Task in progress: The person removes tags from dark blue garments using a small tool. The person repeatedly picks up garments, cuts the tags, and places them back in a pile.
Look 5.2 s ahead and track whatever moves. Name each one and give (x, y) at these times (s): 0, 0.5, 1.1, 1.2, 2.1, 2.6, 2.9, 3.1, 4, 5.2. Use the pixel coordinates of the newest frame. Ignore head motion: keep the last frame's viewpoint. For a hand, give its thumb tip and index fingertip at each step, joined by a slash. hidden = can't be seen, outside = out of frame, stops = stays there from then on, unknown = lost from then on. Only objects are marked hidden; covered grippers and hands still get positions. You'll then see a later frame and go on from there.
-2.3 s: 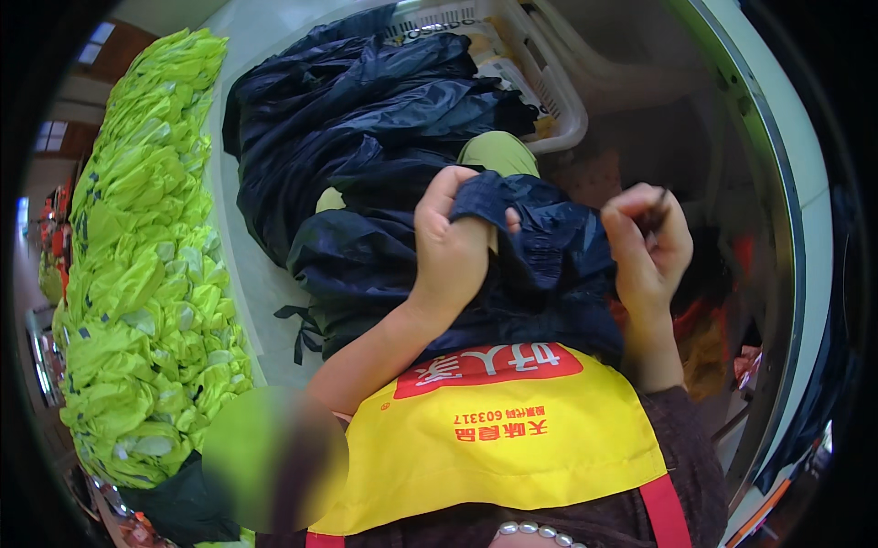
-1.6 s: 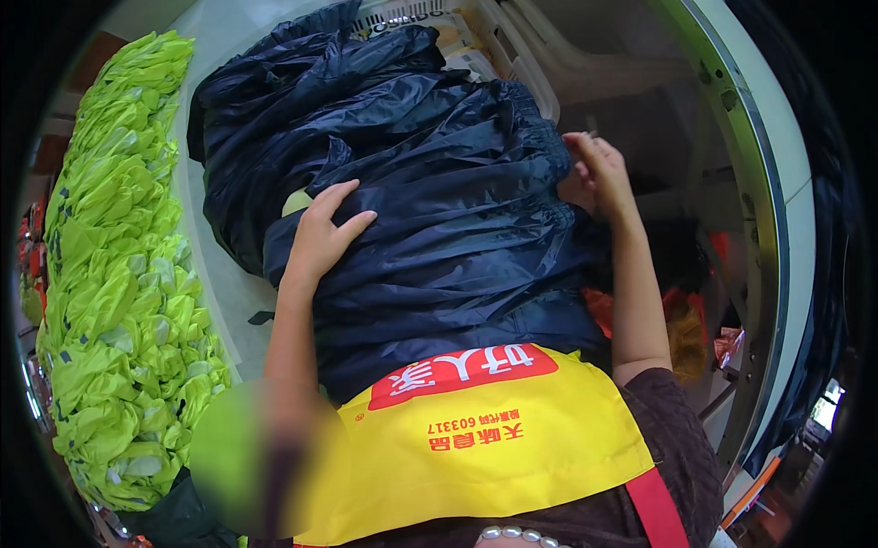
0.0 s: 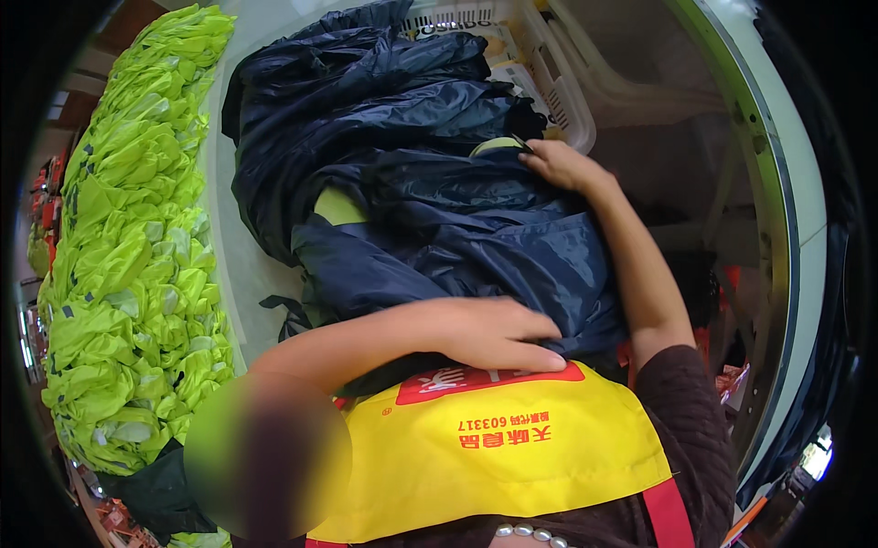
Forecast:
small metal thread snips: (524, 145) (565, 262) (532, 284) (532, 285) (461, 162) (549, 114) (554, 115) (559, 117) (585, 128) (509, 93)
dark blue rain pants: (446, 233) (480, 208) (468, 263) (468, 271) (562, 273) stops
dark blue rain pants: hidden hidden hidden hidden (399, 126) (430, 186) (446, 167) (434, 159) (438, 180) (429, 194)
left hand: (551, 361)/(544, 342) (298, 203)/(299, 187) (378, 229)/(367, 206) (455, 231)/(434, 197) (346, 128)/(324, 126) (434, 306)/(425, 299) (407, 308)/(399, 305) (317, 200)/(311, 204) (444, 259)/(451, 230) (468, 219)/(468, 217)
right hand: (528, 147)/(528, 145) (564, 235)/(556, 221) (532, 258)/(521, 242) (533, 256)/(523, 241) (452, 173)/(445, 177) (531, 103)/(526, 116) (566, 93)/(547, 90) (558, 127)/(564, 120) (549, 133)/(563, 100) (469, 118)/(490, 87)

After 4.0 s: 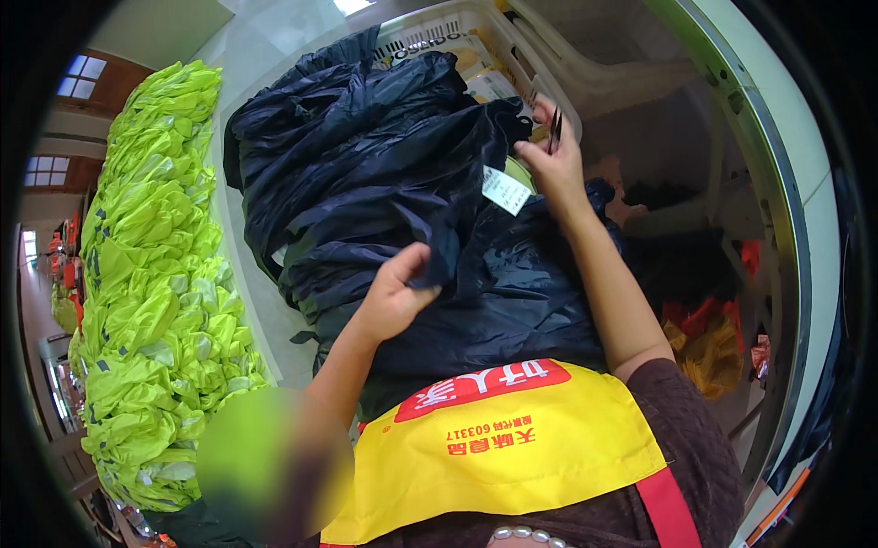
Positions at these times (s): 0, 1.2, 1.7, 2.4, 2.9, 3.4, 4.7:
small metal thread snips: (554, 130) (454, 123) (425, 134) (447, 171) (459, 210) (481, 160) (476, 220)
dark blue rain pants: (418, 212) (400, 234) (411, 264) (418, 294) (427, 301) (421, 301) (431, 305)
left hand: (436, 286)/(438, 257) (436, 252)/(438, 248) (439, 272)/(429, 246) (431, 232)/(427, 227) (441, 245)/(429, 243) (441, 251)/(447, 239) (459, 269)/(463, 251)
right hand: (519, 144)/(529, 107) (423, 156)/(436, 120) (396, 179)/(409, 172) (421, 210)/(388, 192) (397, 206)/(400, 198) (490, 173)/(468, 175) (490, 236)/(475, 237)

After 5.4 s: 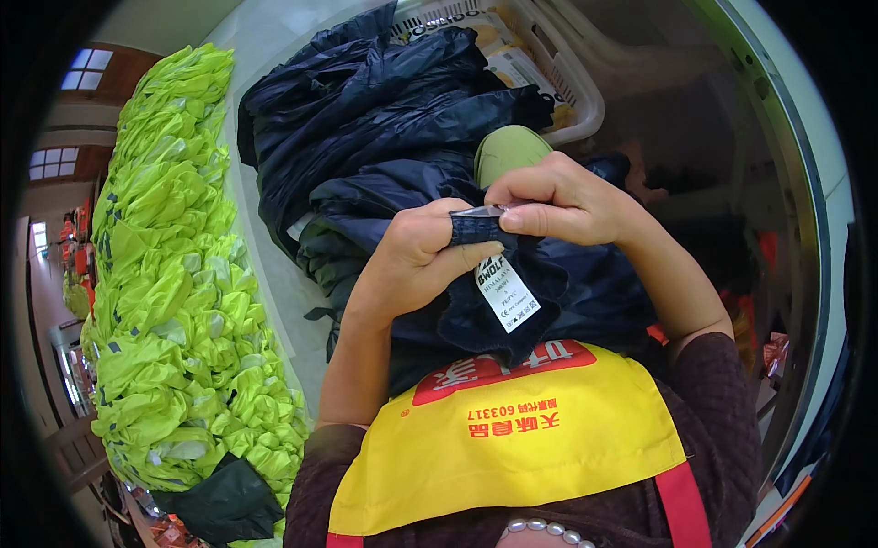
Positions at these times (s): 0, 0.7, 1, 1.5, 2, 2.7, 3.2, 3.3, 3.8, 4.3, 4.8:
small metal thread snips: (480, 212) (500, 215) (494, 216) (507, 191) (522, 158) (484, 225) (511, 198) (473, 228) (534, 149) (491, 212) (498, 135)
right hand: (508, 223)/(499, 217) (517, 235)/(507, 223) (513, 236)/(505, 225) (486, 234)/(474, 208) (496, 168)/(503, 175) (498, 232)/(525, 235) (489, 255)/(486, 195) (473, 256)/(465, 202) (502, 184)/(503, 180) (505, 226)/(526, 219) (491, 193)/(496, 174)

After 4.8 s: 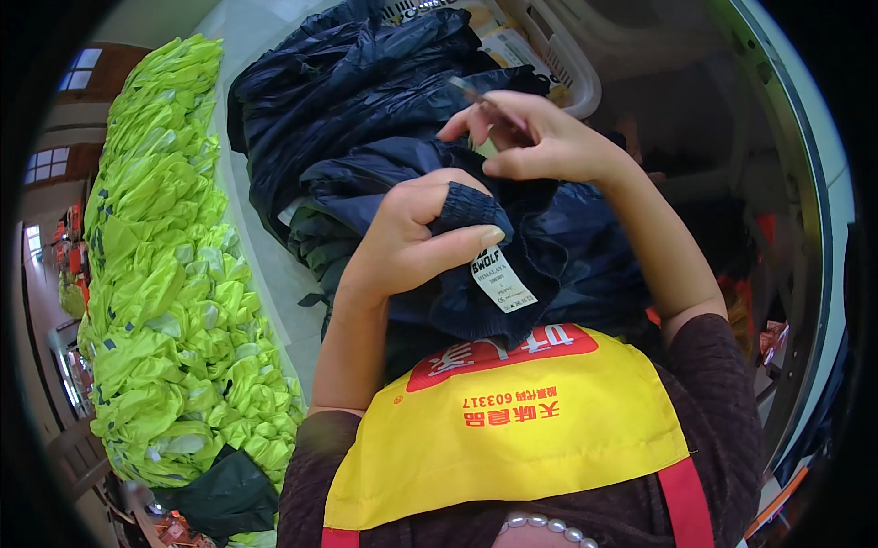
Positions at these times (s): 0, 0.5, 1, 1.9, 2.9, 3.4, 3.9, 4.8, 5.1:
small metal thread snips: (494, 110) (511, 155) (526, 200) (450, 169) (568, 144) (549, 149) (646, 71) (709, 46) (613, 100)
dark blue rain pants: (460, 288) (440, 290) (344, 242) (428, 262) (446, 198) (442, 176) (461, 132) (468, 99) (462, 183)
left hand: (491, 244)/(488, 227) (435, 263)/(434, 224) (256, 200)/(242, 170) (412, 167)/(443, 163) (415, 82)/(409, 35) (466, 49)/outside (362, 167)/(347, 128) (262, 213)/(257, 209) (346, 263)/(347, 266)
right hand: (487, 171)/(491, 151) (432, 181)/(415, 153) (518, 195)/(506, 179) (413, 222)/(386, 175) (530, 157)/(554, 148) (514, 168)/(521, 153) (635, 76)/(620, 76) (675, 53)/(662, 49) (603, 111)/(597, 112)

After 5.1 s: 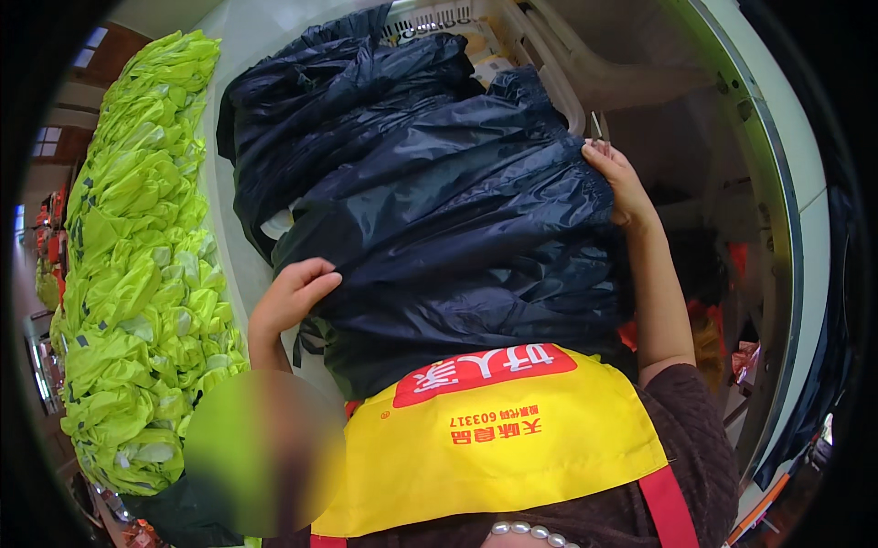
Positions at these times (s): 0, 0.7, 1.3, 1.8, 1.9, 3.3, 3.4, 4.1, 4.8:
small metal thread snips: (598, 133) (641, 150) (655, 170) hidden hidden (609, 243) (607, 245) (458, 197) (470, 178)
dark blue rain pants: (453, 205) (462, 192) (449, 216) (448, 246) (452, 247) (449, 230) (453, 226) (473, 298) (473, 298)
dark blue rain pants: hidden hidden hidden hidden hidden hidden hidden (369, 143) (336, 109)
left hand: (334, 276)/(335, 280) (403, 211)/(391, 190) (442, 271)/(433, 240) (399, 173)/(388, 143) (392, 165)/(378, 130) (447, 275)/(454, 242) (454, 277)/(463, 245) (456, 267)/(459, 254) (273, 103)/(267, 105)
right hand: (588, 143)/(583, 144) (620, 172)/(601, 135) (631, 187)/(619, 146) (650, 313)/(638, 307) (648, 322)/(635, 319) (598, 202)/(581, 183) (599, 204)/(581, 185) (438, 210)/(428, 209) (449, 180)/(437, 181)

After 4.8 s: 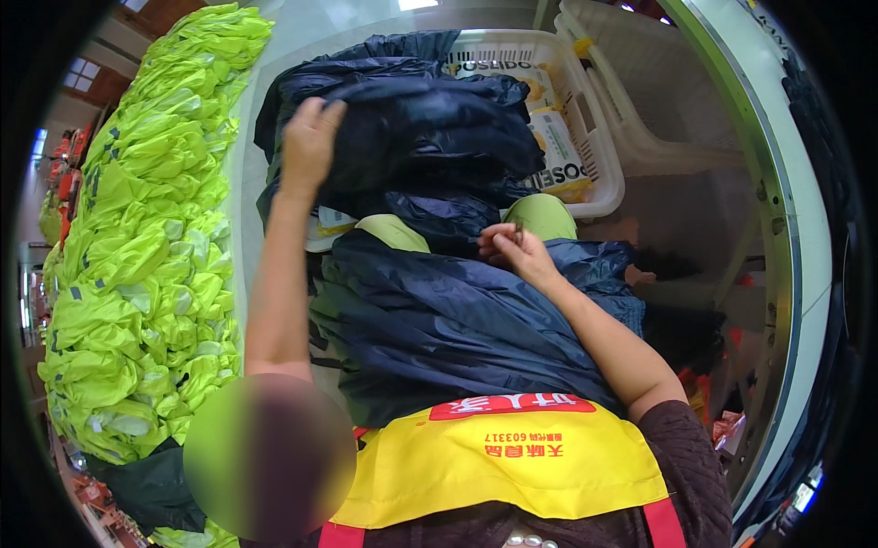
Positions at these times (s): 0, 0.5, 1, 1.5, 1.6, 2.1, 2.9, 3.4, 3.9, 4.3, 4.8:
small metal thread snips: (519, 236) (539, 178) (461, 189) hidden hidden hidden (625, 156) (518, 169) (583, 168) (558, 249) (601, 241)
dark blue rain pants: (405, 137) (442, 259) (465, 272) (494, 224) (504, 228) (539, 248) (529, 248) (512, 279) (501, 263) (498, 277) (502, 273)
left hand: (346, 115)/(336, 115) (462, 402)/(497, 389) (488, 404)/(505, 392) (363, 292)/(349, 243) (405, 293)/(395, 215) (526, 214)/(548, 184) (535, 276)/(517, 265) (548, 282)/(550, 274) (529, 275)/(526, 260) (530, 269)/(533, 255) (527, 281)/(526, 276)
right hand: (499, 234)/(487, 232) (532, 185)/(485, 190) (447, 213)/(457, 185) (566, 270)/(573, 257) (557, 301)/(561, 274) (600, 349)/(601, 304) (591, 188)/(598, 172) (502, 226)/(502, 203) (555, 205)/(521, 178) (514, 252)/(508, 227) (561, 219)/(545, 215)

